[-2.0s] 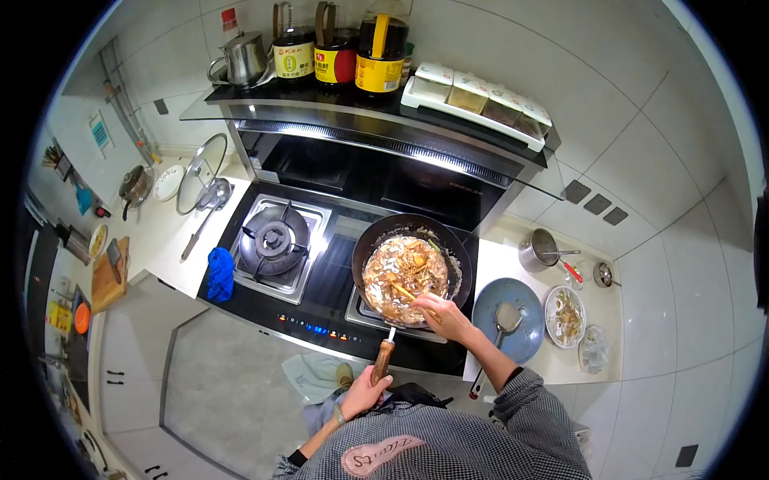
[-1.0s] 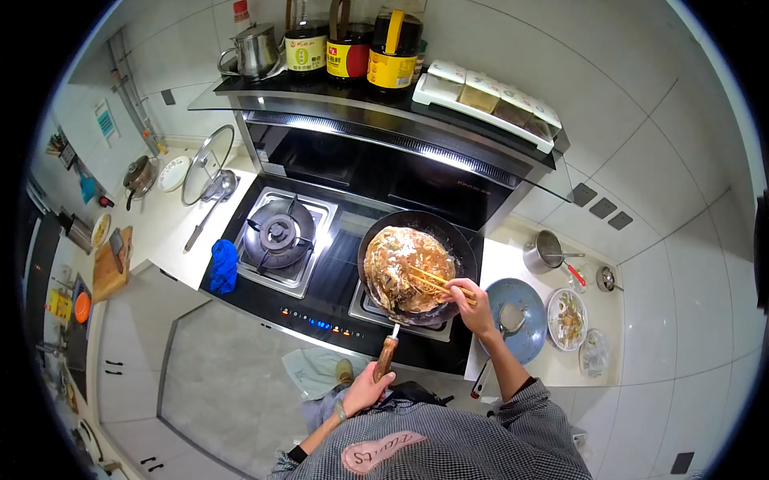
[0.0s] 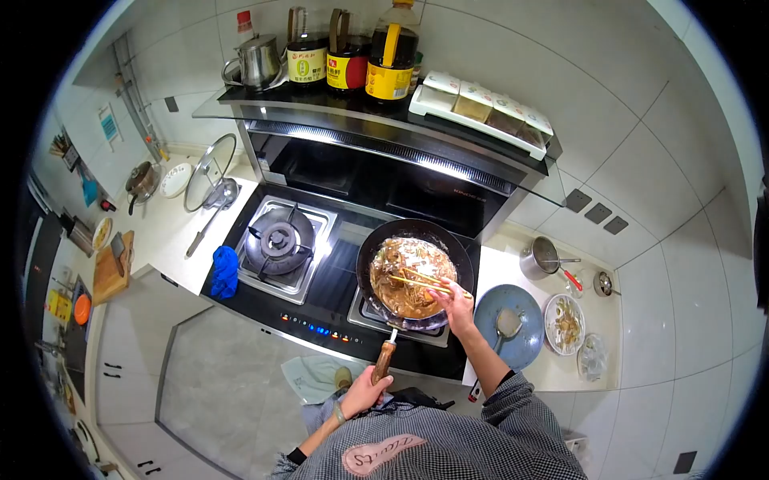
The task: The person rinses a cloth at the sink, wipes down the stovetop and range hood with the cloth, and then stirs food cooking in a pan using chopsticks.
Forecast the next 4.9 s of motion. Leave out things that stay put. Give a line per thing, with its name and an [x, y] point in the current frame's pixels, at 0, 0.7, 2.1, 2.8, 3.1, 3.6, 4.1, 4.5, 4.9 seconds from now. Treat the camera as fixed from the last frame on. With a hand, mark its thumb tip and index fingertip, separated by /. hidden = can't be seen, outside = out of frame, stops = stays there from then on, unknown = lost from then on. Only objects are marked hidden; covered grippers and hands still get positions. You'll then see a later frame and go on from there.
pair of wooden chopsticks: [424, 282] [453, 265] [457, 268] [426, 302] [432, 322] [421, 270] [450, 306] [416, 293] [446, 291]
right hand: [452, 283]/[441, 281] [461, 273]/[457, 266] [466, 271]/[462, 267] [441, 310]/[435, 304] [442, 330]/[438, 325] [428, 283]/[426, 278] [454, 313]/[452, 309] [425, 300]/[422, 295] [448, 298]/[446, 294]

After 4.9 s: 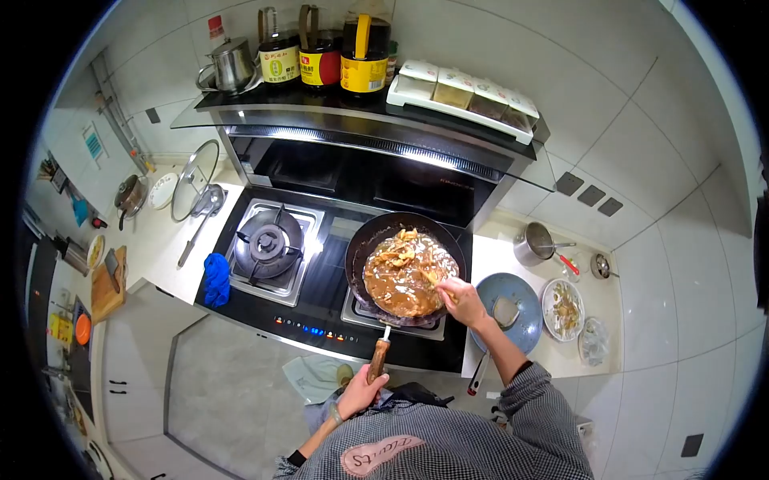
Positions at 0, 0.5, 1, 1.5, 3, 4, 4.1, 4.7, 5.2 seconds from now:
pair of wooden chopsticks: [437, 284] [415, 272] [414, 301] [432, 296] [435, 287] [427, 253] [414, 260] [420, 318] [416, 262]
right hand: [440, 292]/[437, 288] [422, 283]/[418, 276] [418, 306]/[414, 301] [435, 297]/[433, 292] [442, 296]/[439, 291] [428, 255]/[426, 251] [420, 265]/[417, 260] [433, 327]/[430, 322] [425, 276]/[421, 270]

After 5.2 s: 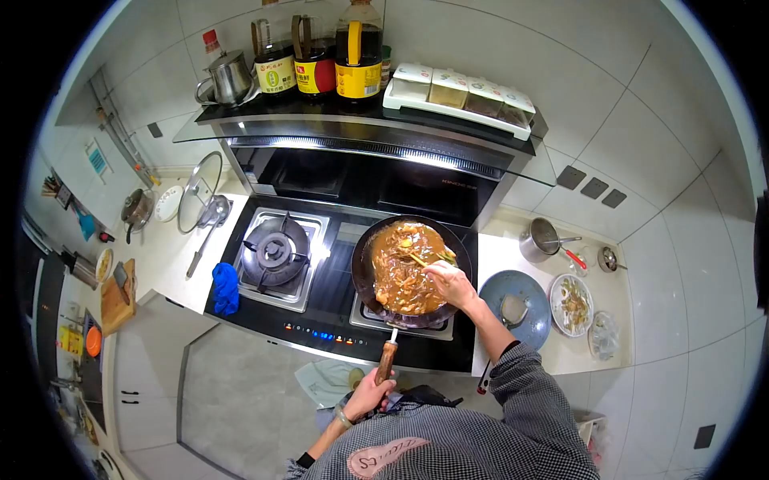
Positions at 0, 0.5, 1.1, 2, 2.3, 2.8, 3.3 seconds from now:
pair of wooden chopsticks: [421, 263] [422, 308] [449, 305] [434, 302] [432, 289] [474, 300] [486, 320]
right hand: [430, 276]/[426, 271] [428, 314]/[425, 309] [448, 307]/[445, 303] [441, 304]/[438, 300] [436, 295]/[435, 291] [494, 301]/[486, 300] [508, 324]/[497, 321]

